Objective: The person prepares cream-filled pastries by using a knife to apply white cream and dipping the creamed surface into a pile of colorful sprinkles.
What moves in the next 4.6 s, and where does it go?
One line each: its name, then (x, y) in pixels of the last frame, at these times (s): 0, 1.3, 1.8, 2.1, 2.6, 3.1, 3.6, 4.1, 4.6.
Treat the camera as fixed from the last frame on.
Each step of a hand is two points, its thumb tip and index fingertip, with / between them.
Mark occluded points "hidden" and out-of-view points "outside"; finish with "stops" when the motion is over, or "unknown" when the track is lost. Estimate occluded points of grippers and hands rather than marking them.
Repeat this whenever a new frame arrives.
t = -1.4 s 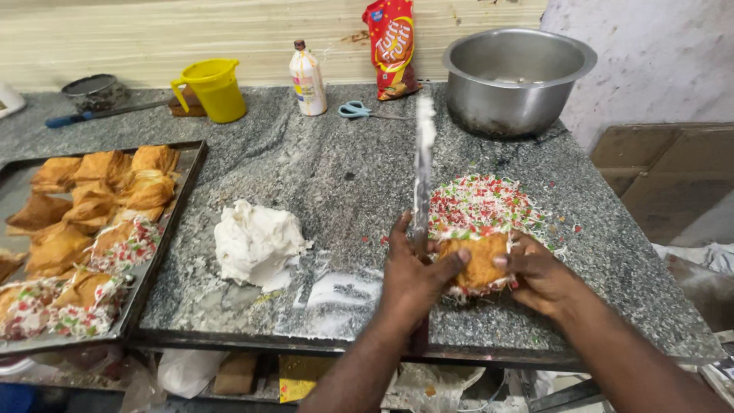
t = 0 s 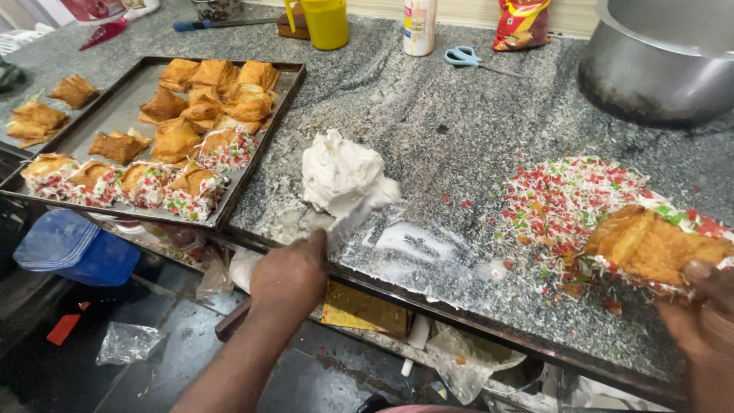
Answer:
metal palette knife: (333, 239) (368, 300) (356, 297) (351, 282) (377, 283) (392, 286) (361, 278) (347, 286) (457, 307)
puff pastry with cream and sprinkles: (656, 250) (644, 238) (646, 242) (645, 228) (646, 216) (654, 228) (680, 221) (672, 225) (629, 239)
left hand: (316, 260)/(315, 243) (354, 335)/(351, 322) (329, 343)/(339, 294) (335, 337)/(349, 296) (338, 334)/(341, 326) (355, 327)/(356, 318) (336, 335)/(348, 286) (311, 345)/(314, 305) (408, 370)/(419, 348)
right hand: (689, 269)/(678, 242) (688, 255)/(671, 230) (688, 266)/(667, 236) (684, 237)/(673, 201) (687, 225)/(659, 201) (704, 247)/(679, 215) (728, 244)/(709, 220) (726, 246)/(702, 212) (693, 247)/(641, 208)

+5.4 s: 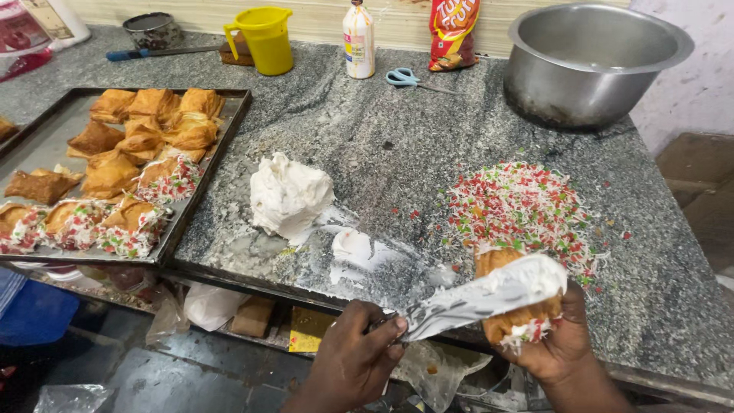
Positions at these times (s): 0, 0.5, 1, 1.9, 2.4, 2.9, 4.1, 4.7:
metal palette knife: (453, 311) (373, 326) (385, 294) (399, 280) (393, 289) (399, 333) (345, 312) (323, 313)
puff pastry with cream and sprinkles: (518, 301) (526, 286) (503, 287) (500, 282) (508, 282) (580, 253) (524, 167) (513, 149)
left hand: (399, 346)/(401, 319) (327, 368)/(334, 336) (315, 346)/(337, 310) (340, 328)/(349, 294) (325, 337)/(346, 306) (349, 379)/(361, 349) (317, 373)/(312, 352) (315, 382)/(310, 364)
right hand: (565, 280)/(507, 262) (574, 266)/(508, 252) (547, 275)/(482, 251) (540, 268)/(495, 250) (547, 265)/(499, 251) (638, 256)/(579, 224) (532, 164)/(536, 136) (539, 143)/(535, 128)

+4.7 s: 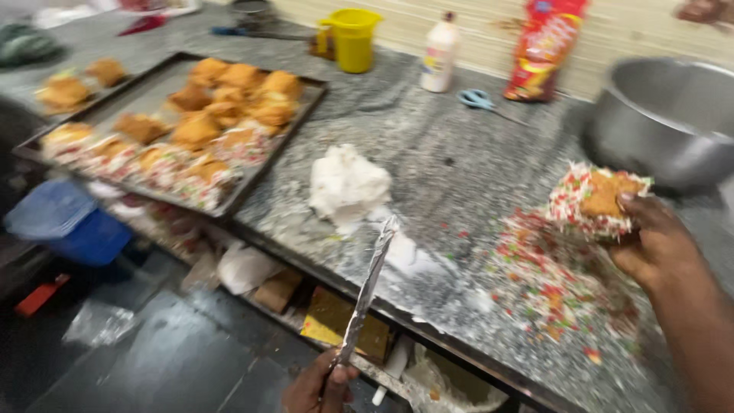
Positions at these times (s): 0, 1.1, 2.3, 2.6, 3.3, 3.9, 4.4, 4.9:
metal palette knife: (361, 307) (55, 298) (68, 147) (64, 159) (51, 168) (50, 162) (42, 162) (27, 162)
puff pastry with cream and sprinkles: (596, 200) (105, 63) (68, 93) stops
plain browned puff pastry: (140, 127) (140, 127) (152, 128) (154, 121) (173, 136) (170, 131) (167, 129) (160, 127)
left hand: (339, 369)/(338, 351) (67, 330)/(95, 322) (30, 185)/(61, 198) (31, 200)/(61, 213) (23, 200)/(58, 206) (23, 198)/(54, 207) (20, 197)/(49, 207) (13, 200)/(38, 205)
right hand: (626, 200)/(624, 184) (118, 57)/(128, 56) (145, 136)/(175, 120) (144, 133)/(173, 113) (157, 132)/(183, 127) (156, 131)/(178, 126) (155, 127)/(172, 121) (150, 122)/(171, 117)

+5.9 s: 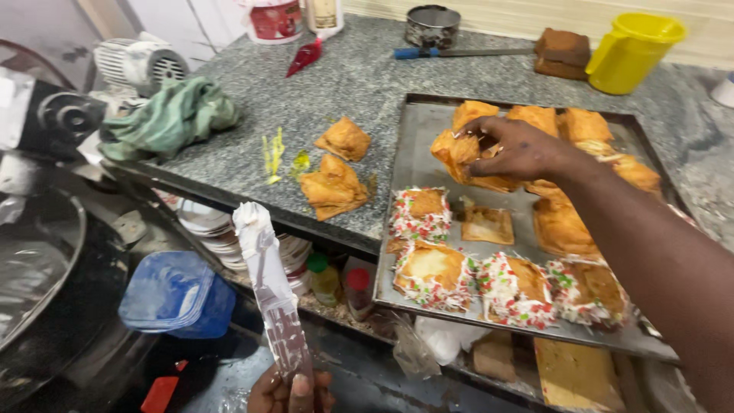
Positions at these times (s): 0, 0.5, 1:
plain browned puff pastry: (459, 154) (383, 111) (379, 128)
right hand: (468, 172)/(461, 135) (389, 119)/(393, 86) (444, 165)/(438, 135)

